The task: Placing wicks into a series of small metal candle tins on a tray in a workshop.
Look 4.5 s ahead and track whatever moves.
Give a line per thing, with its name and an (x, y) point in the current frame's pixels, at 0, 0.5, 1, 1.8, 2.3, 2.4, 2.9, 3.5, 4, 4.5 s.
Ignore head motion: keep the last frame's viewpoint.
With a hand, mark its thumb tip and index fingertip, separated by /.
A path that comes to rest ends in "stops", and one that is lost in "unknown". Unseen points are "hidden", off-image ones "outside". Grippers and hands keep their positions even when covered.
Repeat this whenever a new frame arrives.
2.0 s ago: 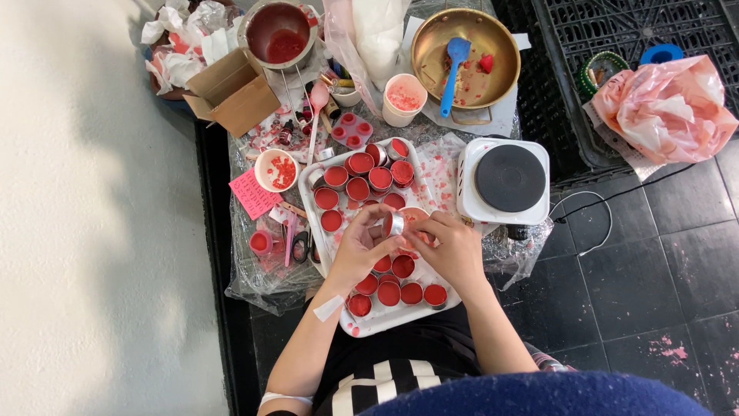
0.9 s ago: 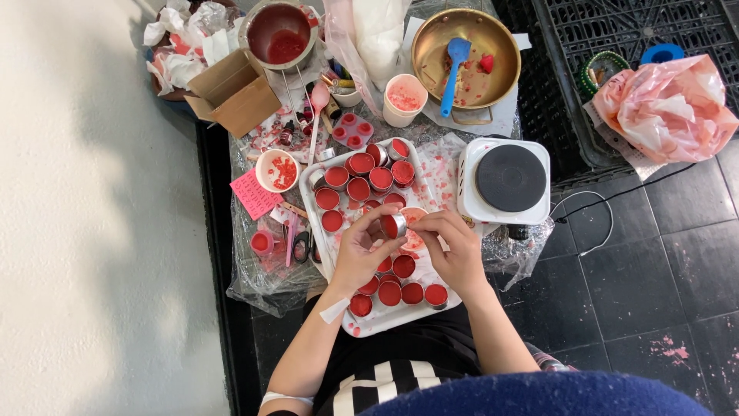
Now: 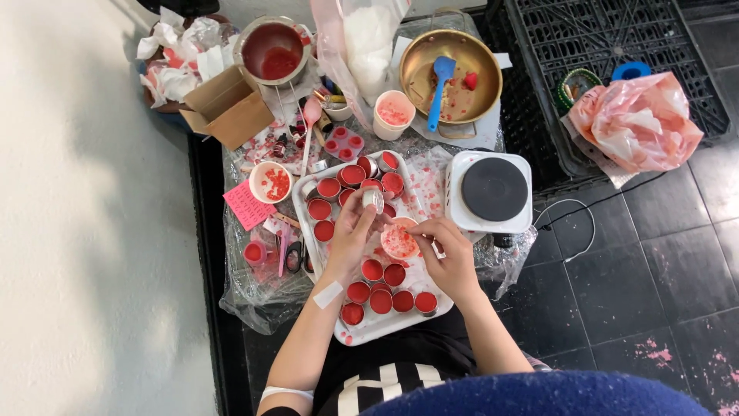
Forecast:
small metal tin of red wax: (372, 200) (371, 199) (385, 216) (395, 220) (395, 224) (392, 223) (383, 225) (384, 230) (389, 234) (390, 232)
left hand: (372, 205)/(376, 191) (368, 201)/(377, 189) (369, 213)/(386, 197) (384, 222)/(391, 204) (387, 232)/(390, 206) (385, 230)/(388, 204) (380, 236)/(378, 220) (389, 241)/(389, 221) (393, 246)/(394, 225) (394, 245)/(396, 222)

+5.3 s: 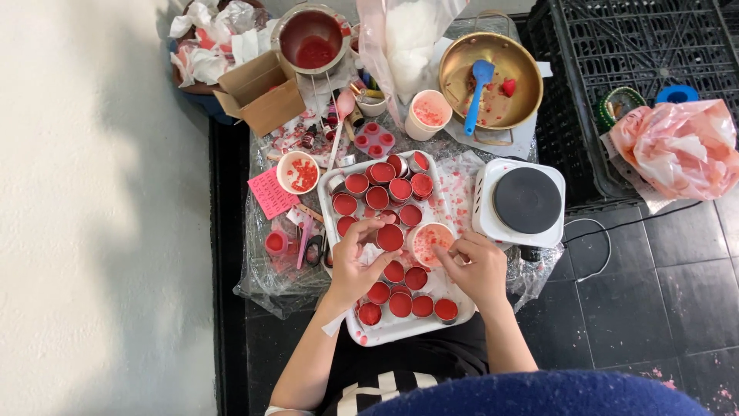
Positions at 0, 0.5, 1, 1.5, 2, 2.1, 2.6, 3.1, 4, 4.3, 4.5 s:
small metal tin of red wax: (390, 238) (337, 228) (368, 263) hidden hidden hidden hidden hidden hidden hidden hidden
small metal tin of red wax: (383, 217) (383, 217) (383, 217) (383, 223) (420, 230) (421, 230) (422, 238) (419, 237) (415, 236) stops
left hand: (397, 253)/(385, 223) (349, 245)/(339, 215) (382, 279)/(375, 247) (388, 237)/(379, 211) (431, 249)/(424, 218) (424, 246)/(422, 220) (422, 245)/(430, 229) (423, 248)/(429, 225) (417, 246)/(413, 223) (412, 240)/(408, 223) (411, 242)/(410, 223)
right hand: (437, 248)/(453, 255) (441, 236)/(446, 234) (442, 230)/(451, 233) (452, 236)/(440, 223) (440, 240)/(437, 222) (437, 244)/(439, 223) (436, 244)/(442, 230) (434, 240)/(438, 232) (434, 241)/(441, 236) (431, 246)/(439, 241) (437, 239)/(435, 226)

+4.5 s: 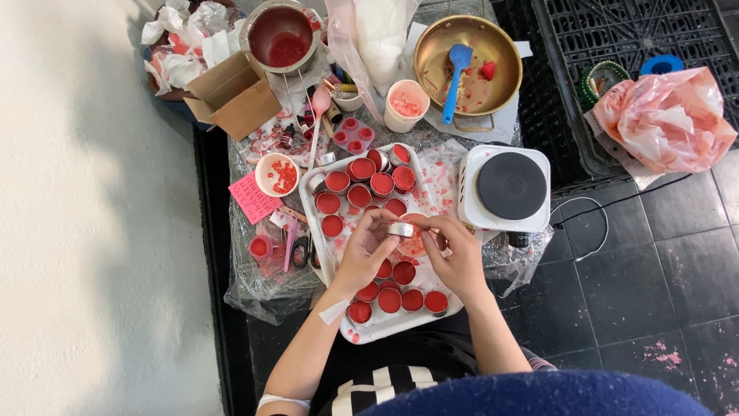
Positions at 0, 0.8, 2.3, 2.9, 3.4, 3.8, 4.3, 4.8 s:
left hand: (397, 239)/(395, 219) (406, 245)/(410, 228) (410, 249)/(407, 226) (386, 235)/(391, 228) (397, 244)/(393, 235) (406, 250)/(398, 236) (405, 249)/(400, 215) (404, 241)/(396, 206)

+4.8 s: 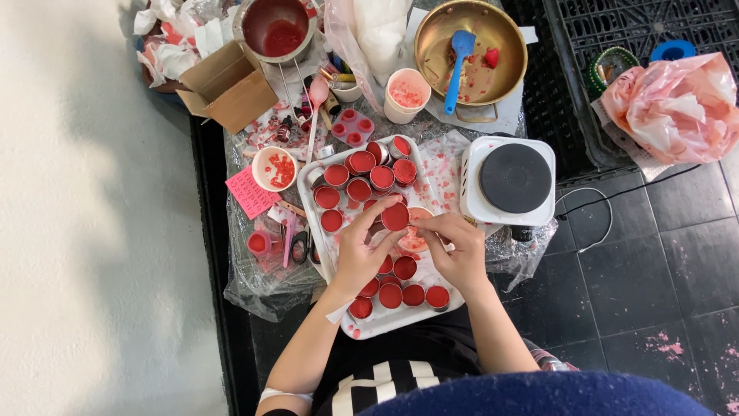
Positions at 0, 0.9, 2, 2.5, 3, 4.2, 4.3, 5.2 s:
small metal tin of red wax: (395, 216) (394, 217) (400, 229) (399, 233) (394, 233) (396, 233) (397, 229) (402, 228)
left hand: (404, 235)/(396, 199) (405, 233)/(393, 200) (413, 242)/(409, 211) (407, 244)/(410, 225) stops

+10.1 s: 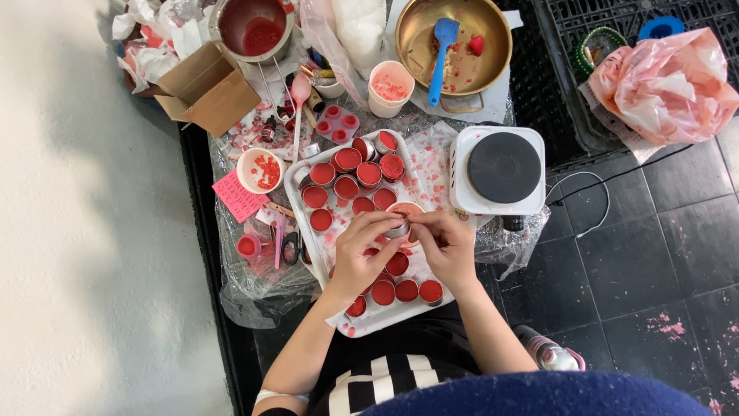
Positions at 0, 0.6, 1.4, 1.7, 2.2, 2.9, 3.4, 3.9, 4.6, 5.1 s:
small metal tin of red wax: (396, 228) (395, 227) (388, 221) (385, 222) (390, 221) (388, 228) (381, 221) (390, 221) (393, 228) (386, 228)
left hand: (401, 238)/(400, 221) (400, 234)/(400, 217) (392, 242)/(377, 208) (375, 228)/(382, 218) (391, 235)/(377, 231) (389, 240)/(380, 230) (372, 230)/(393, 211) (395, 237)/(393, 205) stops

